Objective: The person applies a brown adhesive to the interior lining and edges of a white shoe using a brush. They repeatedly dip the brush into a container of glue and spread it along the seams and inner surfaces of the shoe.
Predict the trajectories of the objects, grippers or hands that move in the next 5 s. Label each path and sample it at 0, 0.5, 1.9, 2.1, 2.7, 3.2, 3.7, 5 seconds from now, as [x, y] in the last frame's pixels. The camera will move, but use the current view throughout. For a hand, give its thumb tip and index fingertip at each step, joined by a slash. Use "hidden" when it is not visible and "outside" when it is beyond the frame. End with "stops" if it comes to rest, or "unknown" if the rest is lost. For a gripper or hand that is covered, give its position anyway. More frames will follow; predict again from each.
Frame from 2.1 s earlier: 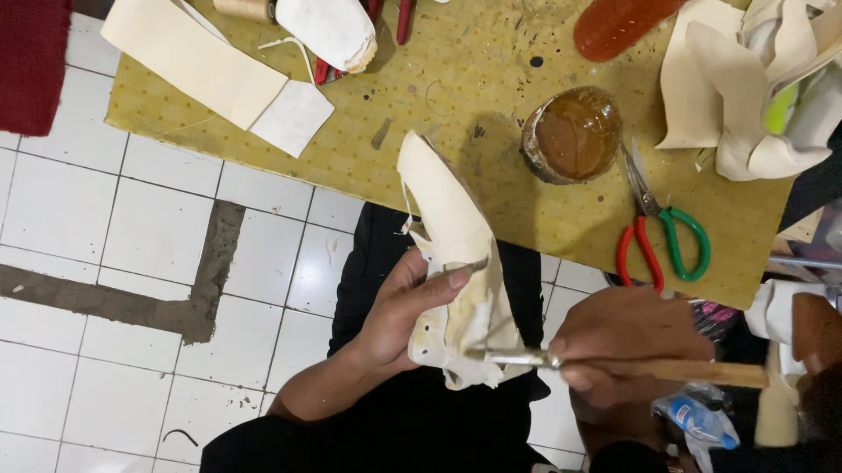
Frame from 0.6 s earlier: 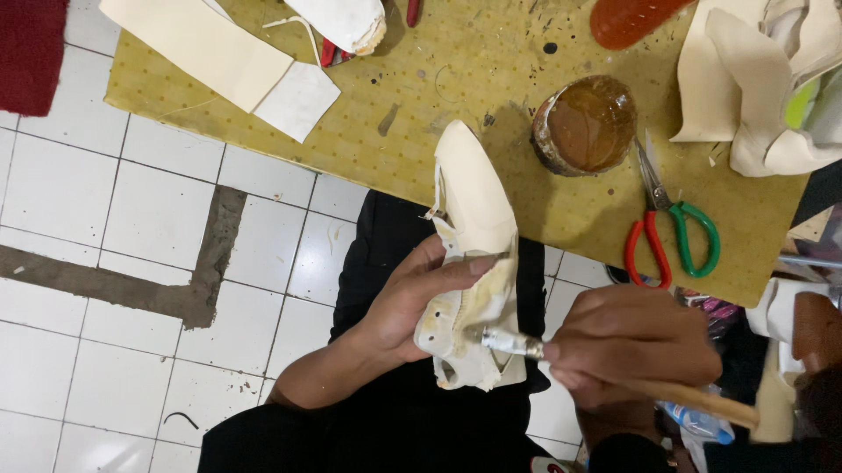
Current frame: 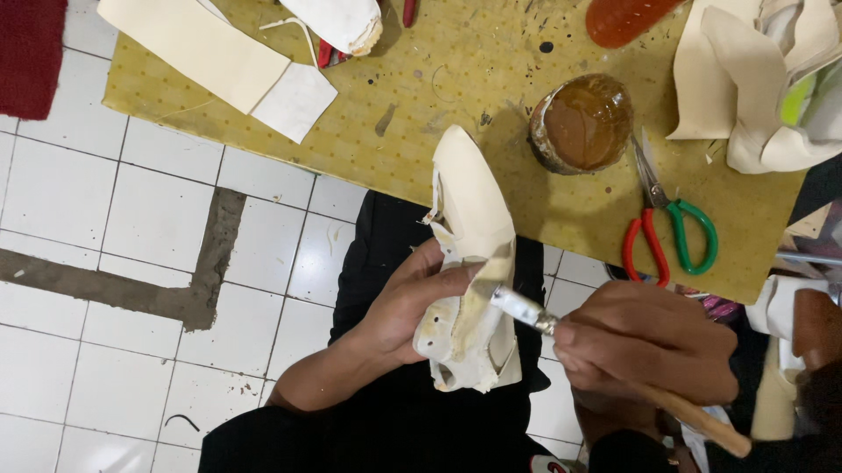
white shoe: [471, 263] [466, 264] [409, 207] [417, 209] [489, 221] [484, 218] [484, 212] [486, 222]
wooden-handled glue brush: [613, 368] [625, 355] [693, 172] [707, 171] [609, 365] [597, 378] [570, 394] [593, 378]
left hand: [476, 283]/[489, 260] [475, 287]/[495, 269] [377, 257]/[381, 181] [365, 240]/[390, 181] [476, 243]/[477, 192] [480, 246]/[474, 188] [481, 247]/[466, 180] [453, 259]/[461, 197]
right hand: [548, 352]/[565, 340] [565, 337]/[581, 344] [673, 161]/[670, 181] [691, 158]/[678, 169] [563, 367]/[569, 341] [556, 381]/[561, 366] [533, 384]/[547, 368] [544, 363]/[553, 353]

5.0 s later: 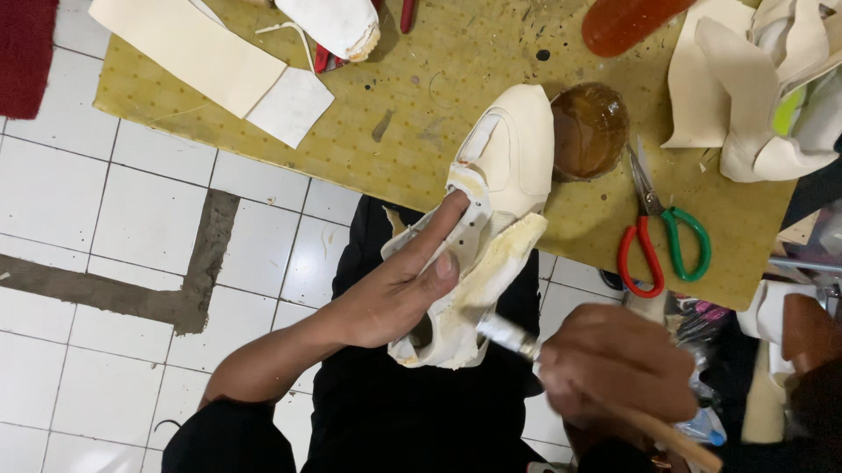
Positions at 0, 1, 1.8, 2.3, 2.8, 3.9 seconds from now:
white shoe: [484, 231] [486, 232] [480, 234] [428, 253] [407, 253] [434, 233]
wooden-handled glue brush: [592, 392] [567, 404] [613, 408] [644, 181] [662, 173] [550, 319]
left hand: [451, 269]/[459, 205] [487, 260]/[483, 195] [461, 257]/[460, 201] [389, 367]/[407, 267] [420, 387]/[410, 288] [447, 349]/[445, 306]
right hand: [543, 376]/[552, 365] [522, 393]/[534, 388] [618, 400]/[632, 384] [610, 185]/[617, 176] [646, 165]/[646, 172] [511, 318]/[519, 300]

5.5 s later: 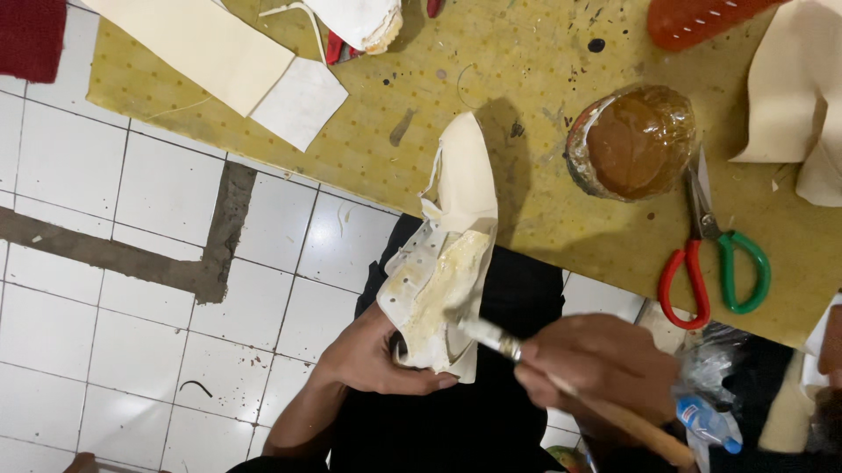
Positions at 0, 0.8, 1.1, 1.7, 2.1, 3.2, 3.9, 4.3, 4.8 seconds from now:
white shoe: [450, 255] [445, 265] [453, 261] [458, 261] [429, 249] [478, 260] [466, 259] [457, 258] [456, 258]
wooden-handled glue brush: [568, 388] [592, 374] [612, 388] [607, 417] [758, 216] [808, 214] [597, 339] [616, 324] [603, 321]
left hand: [450, 383]/[451, 318] [437, 400]/[445, 316] [449, 398]/[456, 320] [454, 396]/[462, 337] [415, 381]/[401, 334] [467, 391]/[449, 354] [445, 385]/[437, 338] [436, 382]/[424, 339] [434, 380]/[426, 336]
right hand: [523, 379]/[536, 362] [541, 364]/[551, 350] [555, 381]/[562, 365] [537, 420]/[539, 392] [718, 211]/[731, 211] [808, 208]/[806, 227] [568, 357]/[561, 333] [567, 338]/[566, 321] [569, 329]/[567, 314]

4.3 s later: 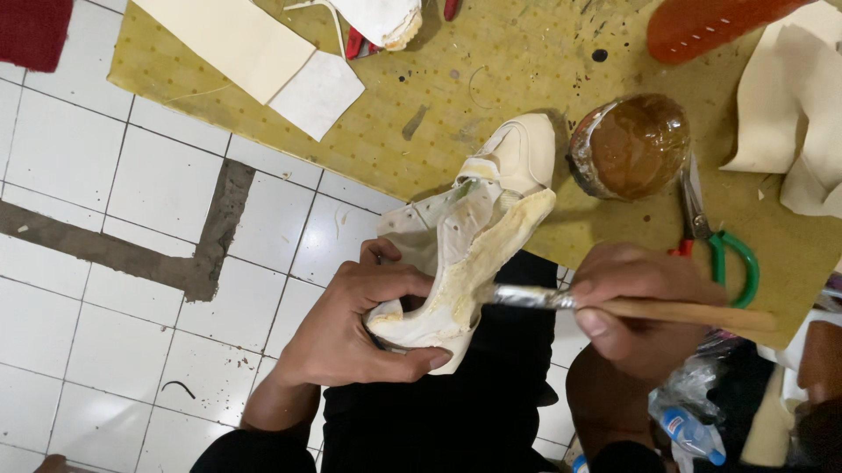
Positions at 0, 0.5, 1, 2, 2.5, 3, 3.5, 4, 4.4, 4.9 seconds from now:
white shoe: [471, 244] [470, 245] [474, 246] [467, 227] [471, 228] stops
wooden-handled glue brush: [624, 307] [611, 306] [611, 346] [601, 405] [597, 403] [610, 396] [600, 408] [747, 251] [719, 200] [817, 220]
left hand: [448, 363]/[437, 322] [445, 362]/[439, 319] [451, 365]/[444, 325] [473, 356]/[469, 313] [472, 354]/[474, 316] [471, 353]/[474, 321] [476, 353]/[480, 322] [471, 372]/[470, 309] [467, 371]/[441, 326] [475, 361]/[451, 319]
right hand: [577, 322]/[575, 306] [579, 314]/[576, 299] [570, 352]/[570, 332] [545, 396]/[558, 374] [554, 404]/[567, 388] [576, 411]/[583, 370] [557, 399]/[576, 384] [709, 235]/[730, 237] [685, 192]/[696, 191] [802, 204]/[796, 224]

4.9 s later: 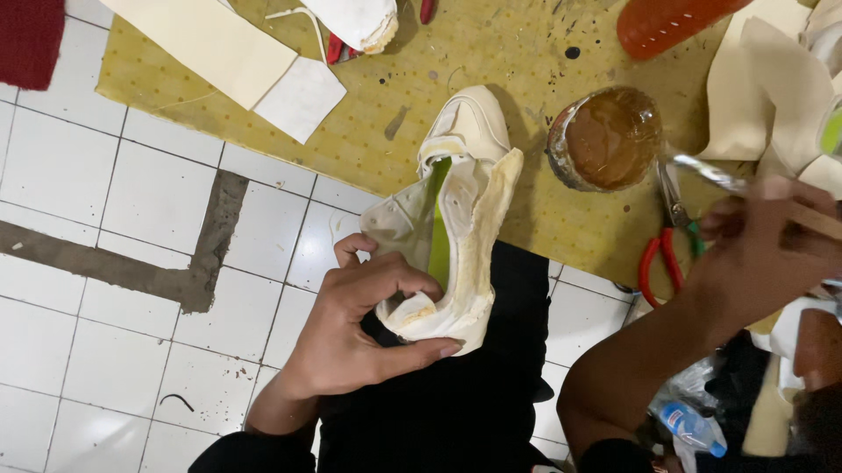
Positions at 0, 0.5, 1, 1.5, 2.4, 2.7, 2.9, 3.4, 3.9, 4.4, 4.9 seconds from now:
white shoe: [454, 223] [459, 222] [465, 223] [456, 224] [462, 225] [464, 225] [462, 224] [464, 225] [464, 226] [460, 233] [453, 242]
wooden-handled glue brush: [784, 206] [775, 186] [714, 246] [652, 271] [614, 382] [606, 394] [607, 393] [591, 406] [627, 398] [634, 381] [623, 305]
left hand: [460, 354]/[435, 313] [449, 352]/[447, 303] [437, 323]/[450, 299] [423, 310]/[439, 294] [419, 335]/[447, 305] [425, 342]/[452, 306] [424, 344]/[452, 307] [432, 353]/[453, 310] [435, 360]/[451, 316] [421, 356]/[443, 315] [393, 343]/[429, 311]
right hand: [770, 191]/[765, 211] [806, 193]/[795, 199] [725, 266]/[706, 247] [584, 285]/[589, 273] [567, 358]/[573, 358] [558, 382]/[568, 369] [560, 376]/[565, 367] [553, 382]/[557, 378] [569, 366]/[579, 360] [574, 371]/[579, 354] [557, 318]/[553, 307]

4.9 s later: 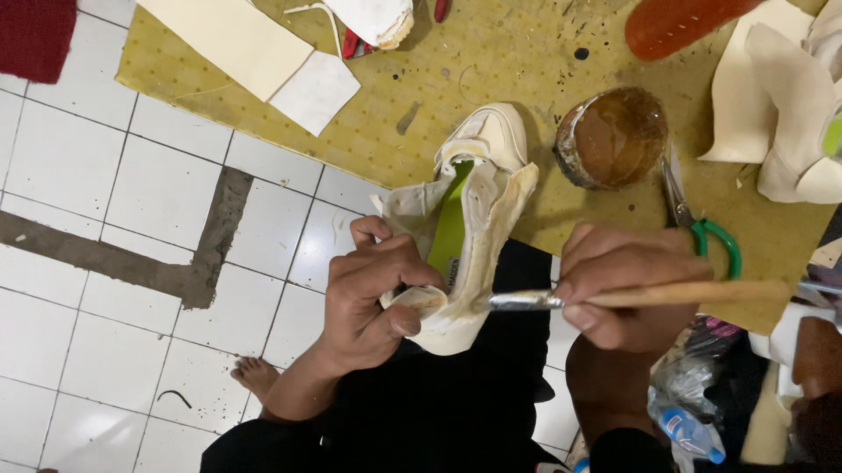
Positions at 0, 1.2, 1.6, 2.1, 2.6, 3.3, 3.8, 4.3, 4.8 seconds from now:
white shoe: [466, 231] [457, 231] [455, 231] [437, 232] [377, 214] [453, 219] [467, 223] [462, 215] [492, 207]
wooden-handled glue brush: [631, 297] [624, 274] [599, 299] [690, 240] [719, 188] [731, 191] [714, 200] [729, 200] [839, 241]
left hand: [408, 327]/[439, 301] [382, 323]/[416, 308] [379, 331]/[414, 311] [322, 329]/[379, 303] [382, 345]/[350, 238] [497, 362]/[455, 239] [534, 327]/[507, 281] [553, 302]/[586, 314] [561, 299]/[588, 291]
right hand: [566, 309]/[562, 299] [560, 287]/[558, 274] [545, 297]/[548, 284] [644, 217]/[650, 220] [680, 185]/[674, 178] [748, 184]/[737, 188] [729, 185]/[717, 199] [732, 186]/[713, 201] outside

